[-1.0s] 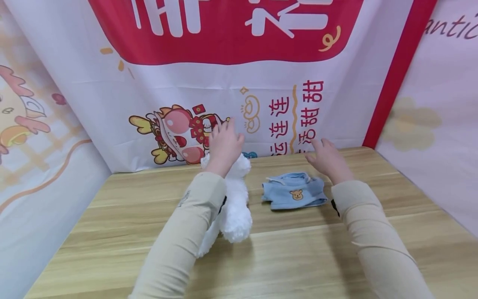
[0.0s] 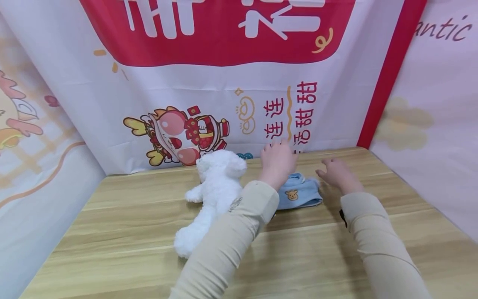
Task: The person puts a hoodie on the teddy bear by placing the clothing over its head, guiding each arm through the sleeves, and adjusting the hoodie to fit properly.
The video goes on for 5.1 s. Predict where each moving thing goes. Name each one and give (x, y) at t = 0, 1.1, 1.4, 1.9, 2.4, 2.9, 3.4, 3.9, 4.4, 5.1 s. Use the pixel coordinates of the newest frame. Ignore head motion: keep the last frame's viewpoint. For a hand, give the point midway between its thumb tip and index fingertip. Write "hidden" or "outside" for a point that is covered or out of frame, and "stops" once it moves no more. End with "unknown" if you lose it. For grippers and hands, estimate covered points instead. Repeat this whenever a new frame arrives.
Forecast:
small light blue hoodie: (297, 192) (292, 192) (291, 192) (291, 192) (292, 192) (294, 184) (299, 166) (283, 142) (240, 131) (197, 164)
left hand: (287, 149) (266, 185) (266, 189) (266, 188) (266, 184) (273, 175) (277, 159) (258, 129) (215, 115) (174, 154)
right hand: (315, 166) (305, 184) (305, 187) (299, 187) (300, 186) (301, 174) (307, 157) (290, 134) (249, 126) (208, 157)

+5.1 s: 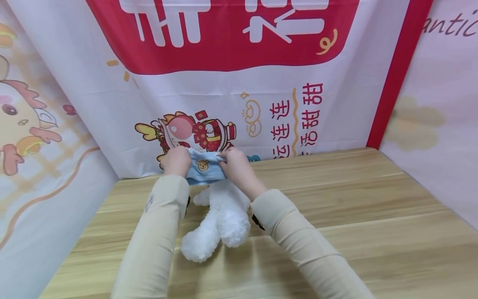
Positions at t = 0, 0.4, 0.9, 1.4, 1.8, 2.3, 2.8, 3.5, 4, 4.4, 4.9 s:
white plush teddy bear: (225, 202) (225, 202) (227, 202) (233, 199) (246, 199) (262, 199) (268, 201) (276, 204) stops
small light blue hoodie: (204, 166) (212, 175) (216, 176) (225, 174) (237, 173) (254, 172) (261, 174) (271, 176) stops
left hand: (182, 157) (192, 177) (200, 178) (210, 178) (223, 178) (238, 176) (245, 177) (249, 177) (258, 177) (260, 182) (257, 174)
right hand: (215, 159) (223, 169) (227, 172) (236, 170) (249, 169) (267, 170) (274, 173) (285, 176) (281, 182) (283, 180) (282, 166)

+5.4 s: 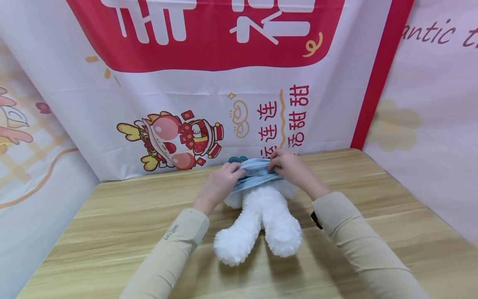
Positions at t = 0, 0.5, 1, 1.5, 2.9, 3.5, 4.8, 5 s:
white plush teddy bear: (261, 203) (261, 203) (261, 203) (261, 203) (247, 210) (247, 212) (247, 222) (247, 222)
small light blue hoodie: (255, 174) (253, 163) (250, 142) (255, 154) (248, 159) stops
left hand: (239, 173) (234, 159) (230, 142) (236, 160) (231, 159) (230, 157) (229, 171) (229, 172)
right hand: (267, 169) (264, 155) (263, 139) (267, 152) (259, 156) (259, 157) (260, 165) (262, 165)

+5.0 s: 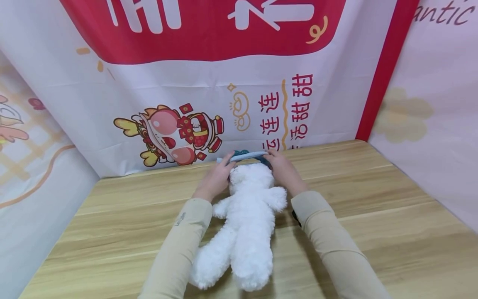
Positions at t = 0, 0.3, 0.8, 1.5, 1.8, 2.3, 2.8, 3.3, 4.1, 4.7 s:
white plush teddy bear: (249, 218) (249, 218) (249, 218) (247, 221) (247, 220) (248, 221) (249, 220) (252, 214) (255, 208) (256, 210)
small light blue hoodie: (248, 156) (247, 156) (247, 160) (241, 166) (244, 164) (252, 165) stops
left hand: (230, 167) (229, 167) (230, 168) (235, 179) (239, 175) (241, 172) (242, 172) (243, 170) stops
right hand: (264, 160) (264, 163) (263, 171) (264, 175) (263, 175) (262, 181) (262, 180) (262, 173) (266, 173) (263, 169)

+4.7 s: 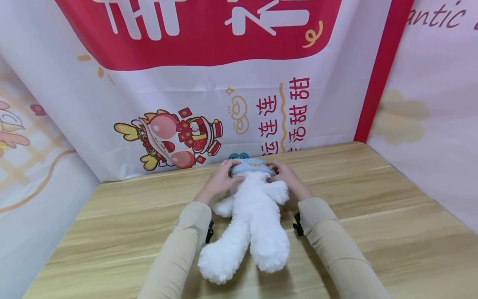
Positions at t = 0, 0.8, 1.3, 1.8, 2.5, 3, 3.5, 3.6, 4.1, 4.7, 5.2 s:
left hand: (240, 170) (233, 170) (234, 174) (235, 184) (234, 170) (231, 181) (230, 180) (233, 178) (239, 177) stops
right hand: (262, 171) (265, 172) (265, 174) (266, 177) (263, 170) (263, 173) (256, 173) (257, 173) (249, 163) (243, 166) (251, 162)

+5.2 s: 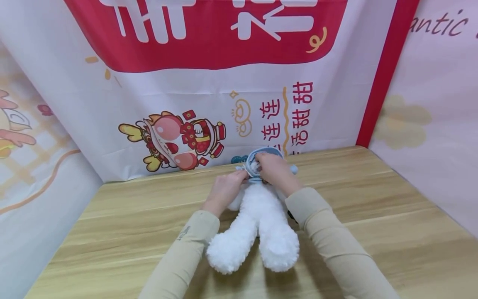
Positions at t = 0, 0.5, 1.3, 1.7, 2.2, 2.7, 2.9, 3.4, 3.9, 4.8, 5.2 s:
white plush teddy bear: (260, 208) (263, 205) (260, 207) (260, 207) (261, 207) (260, 206) (260, 206) (260, 205) (260, 206) (270, 204) (277, 203)
small light blue hoodie: (257, 164) (258, 166) (257, 167) (257, 168) (258, 170) (256, 169) (256, 170) (256, 170) (256, 168) (258, 161) (264, 158)
left hand: (242, 180) (244, 182) (245, 180) (246, 186) (245, 188) (243, 186) (244, 186) (243, 191) (244, 187) (257, 182) (260, 175)
right hand: (254, 165) (258, 163) (266, 179) (268, 183) (268, 188) (272, 185) (271, 186) (267, 187) (273, 184) (277, 176) (283, 170)

